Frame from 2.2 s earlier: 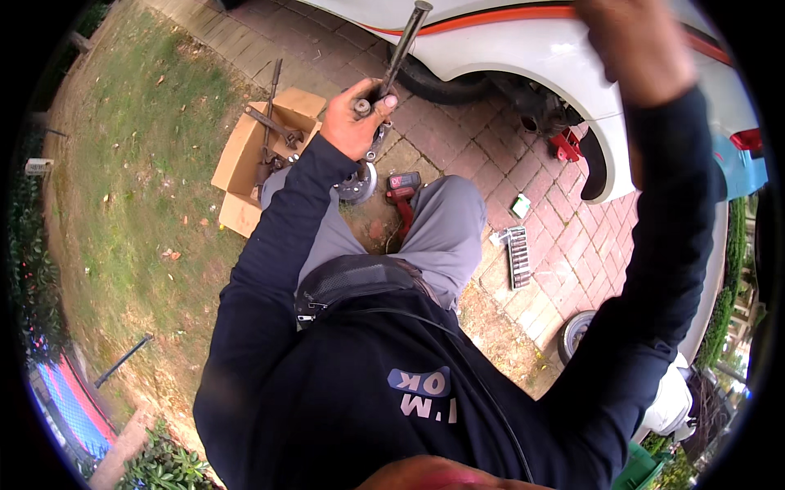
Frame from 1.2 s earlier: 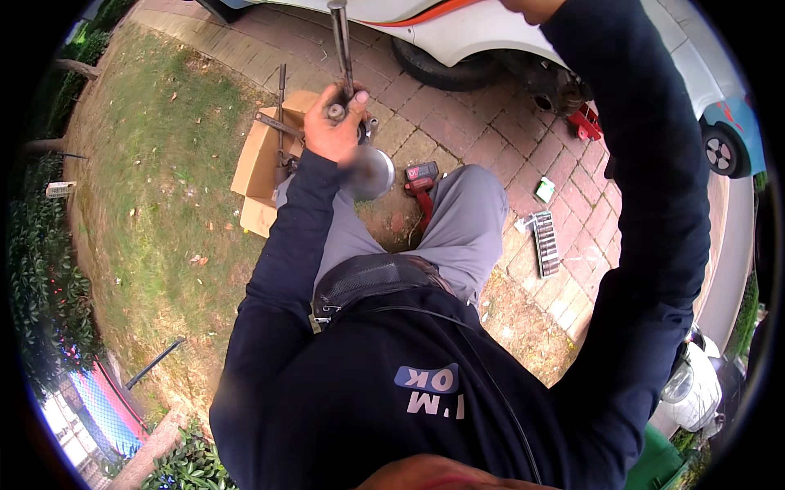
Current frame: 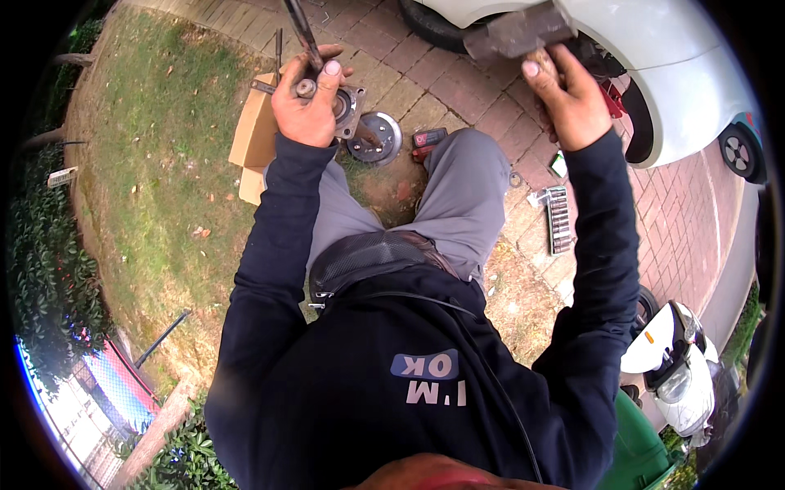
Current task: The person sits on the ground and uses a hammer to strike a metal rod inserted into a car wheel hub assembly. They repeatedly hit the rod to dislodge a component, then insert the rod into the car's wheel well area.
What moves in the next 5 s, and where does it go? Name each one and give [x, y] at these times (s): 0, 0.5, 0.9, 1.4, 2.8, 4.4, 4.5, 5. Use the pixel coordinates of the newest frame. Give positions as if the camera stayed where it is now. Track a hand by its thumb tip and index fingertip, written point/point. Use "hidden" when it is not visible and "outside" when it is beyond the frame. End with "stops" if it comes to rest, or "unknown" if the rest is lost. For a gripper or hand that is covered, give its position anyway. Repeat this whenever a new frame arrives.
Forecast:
sledgehammer with wooden handle: [530, 47] hidden hidden hidden [390, 64] hidden outside [543, 173]
steel punch rod: [304, 34] [196, 78] [197, 71] [208, 70] [273, 11] [338, 26] [307, 45] [202, 68]
axle shaft with bearing flange: [337, 110] [293, 120] [271, 121] [311, 107] [345, 90] [361, 109] [344, 115] [316, 111]
left hand: [335, 63]/[333, 51] [212, 85]/[224, 67] [201, 69]/[212, 57] [241, 73]/[250, 65] [342, 81]/[327, 50] [367, 90]/[359, 65] [351, 94]/[333, 69] [253, 79]/[246, 75]
right hand: [523, 74]/[529, 60] [490, 236]/[495, 233] [495, 253]/[500, 251] [509, 238]/[514, 235] [359, 76]/[373, 64] unknown

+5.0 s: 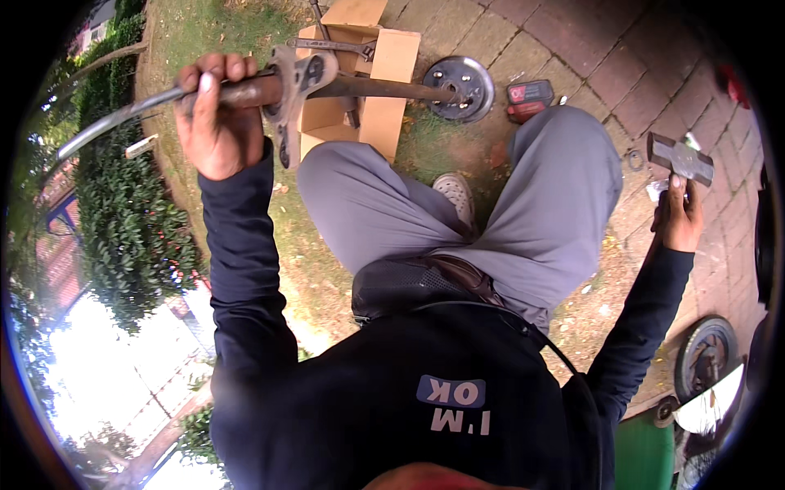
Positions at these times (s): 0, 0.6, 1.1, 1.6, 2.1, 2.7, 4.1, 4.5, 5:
sledgehammer with wooden handle: [677, 174] [656, 205] [644, 222] [715, 206] outside [504, 14] hidden hidden [627, 190]
steel punch rod: [129, 113] [141, 76] [149, 72] [145, 42] outside outside outside [268, 12] [130, 99]
axle shaft with bearing flange: [321, 86] [298, 76] [345, 72] [333, 83] [379, 74] [366, 90] [396, 69] [374, 122] [321, 88]
left hand: [208, 80]/[194, 81] [153, 64]/[185, 67] [175, 70]/[198, 59] [315, 34]/[279, 45] [398, 11]/outside [376, 41]/[328, 18] [405, 40]/[372, 18] [408, 69]/[347, 54] [240, 52]/[227, 69]
right hand: [674, 177]/[671, 175] [626, 251]/[629, 243] [639, 223]/[634, 223] [713, 212]/[709, 205] [518, 9]/outside [451, 38]/[484, 3] unknown

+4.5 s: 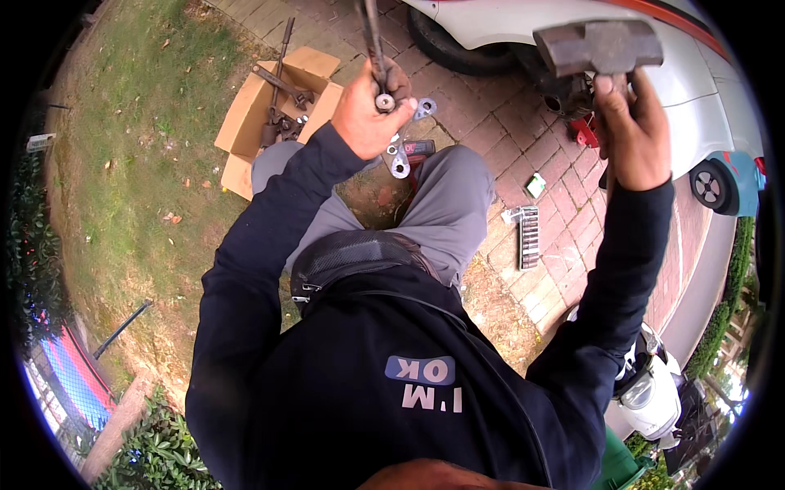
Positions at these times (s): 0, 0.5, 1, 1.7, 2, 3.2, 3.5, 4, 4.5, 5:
sledgehammer with wooden handle: [606, 71] [487, 228] [503, 228] [532, 228] [549, 190] [438, 96] [437, 90] [581, 16] hidden hidden
steel punch rod: [373, 43] [280, 14] [216, 45] [313, 0] outside [336, 8] [338, 3] [368, 17] [424, 21] [416, 53]
axle shaft with bearing flange: [392, 125] [366, 97] [271, 103] [381, 92] [389, 92] [394, 106] [389, 105] [395, 105] [419, 93] [406, 124]
left hand: [420, 106]/[401, 87] [346, 51]/[326, 54] [230, 33]/[227, 58] [363, 57]/[344, 38] [389, 63]/[363, 46] [415, 84]/[378, 63] [405, 81]/[375, 62] [422, 88]/[396, 72] [440, 88]/[426, 70] [418, 114]/[411, 98]
right hand: [600, 90]/[602, 79] [475, 234]/[480, 230] [460, 262]/[466, 258] [520, 226]/[529, 221] [534, 187]/[546, 178] [402, 102]/[421, 84] [401, 100]/[421, 79] [527, 26]/[547, 5] unknown

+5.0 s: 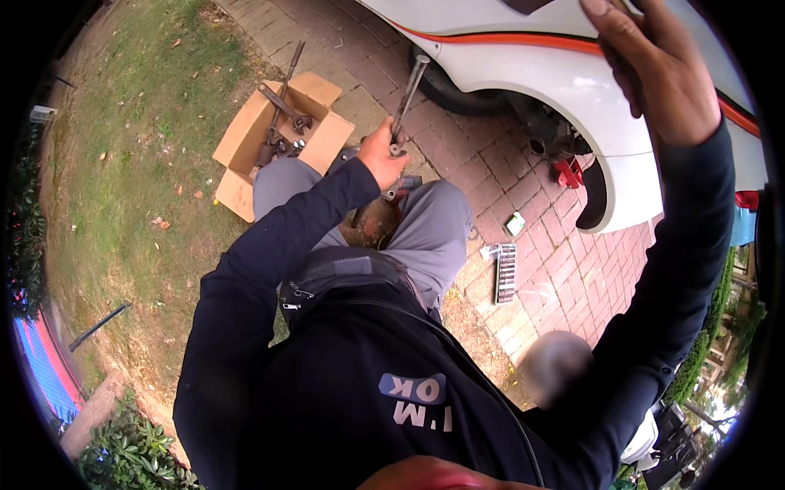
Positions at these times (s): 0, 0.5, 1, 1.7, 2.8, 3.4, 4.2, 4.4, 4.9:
sledgehammer with wooden handle: [626, 31] [507, 205] [498, 230] [478, 280] [456, 263] [453, 271] [502, 208] [455, 182] [398, 117]
steel punch rod: [408, 96] [286, 33] hidden hidden [303, 61] [329, 43] [345, 46] [349, 45] [354, 45]
axle shaft with bearing flange: [394, 162] [365, 144] [255, 114] [314, 99] [382, 143] [380, 137] [382, 142] [386, 142] [372, 146]
left hand: [405, 153]/[400, 138] [363, 117]/[339, 91] [62, 127]/[49, 127] unknown
right hand: outside [498, 207]/[503, 205] [481, 184]/[468, 173] [600, 163]/[591, 147] [460, 258]/[467, 257] [457, 285]/[461, 281] [497, 229]/[504, 224] [447, 199]/[458, 191] [385, 134]/[401, 130]

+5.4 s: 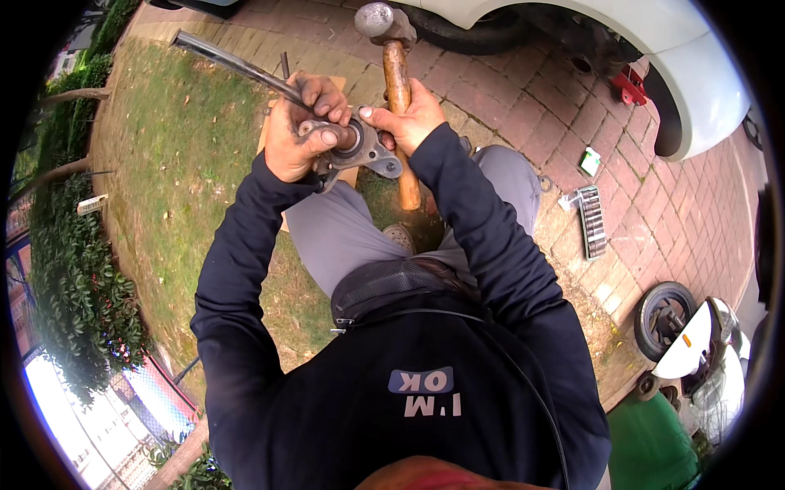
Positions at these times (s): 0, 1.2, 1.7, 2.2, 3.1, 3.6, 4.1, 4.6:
sledgehammer with wooden handle: [395, 73] hidden hidden [504, 88] [372, 65] [382, 59] hidden hidden
steel punch rod: [242, 66] [342, 33] [339, 42] [262, 74] [267, 64] [277, 57] [328, 47] [349, 40]
axle shaft with bearing flange: [348, 140] [387, 125] [388, 130] [356, 146] [351, 147] [357, 141] [373, 138] [381, 135]
left hand: [339, 139]/[309, 103] [402, 110]/[369, 91] [398, 116]/[368, 96] [378, 108]/[326, 102] [350, 139]/[327, 111] [356, 120]/[334, 103] [385, 113]/[367, 97] [408, 110]/[388, 99]

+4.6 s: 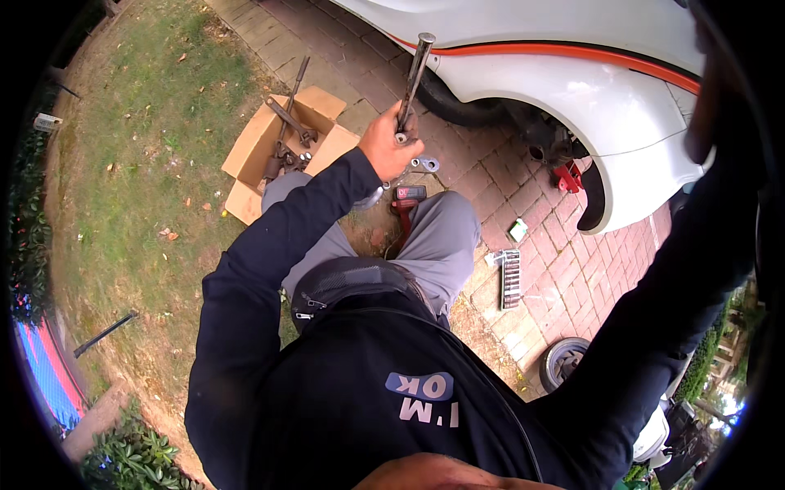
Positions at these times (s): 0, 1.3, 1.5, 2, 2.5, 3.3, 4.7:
steel punch rod: [413, 81] [98, 78] [161, 65] [373, 211] [483, 227] stops
axle shaft with bearing flange: [397, 157] [353, 109] [384, 105] [472, 131] [466, 145] [463, 213] [517, 246]
left hand: [424, 147]/[415, 133] [92, 116]/[115, 102] [187, 39]/[236, 55] [385, 175]/[367, 166] [474, 169]/[502, 119] [443, 234]/[471, 244] [575, 152]/[564, 166]

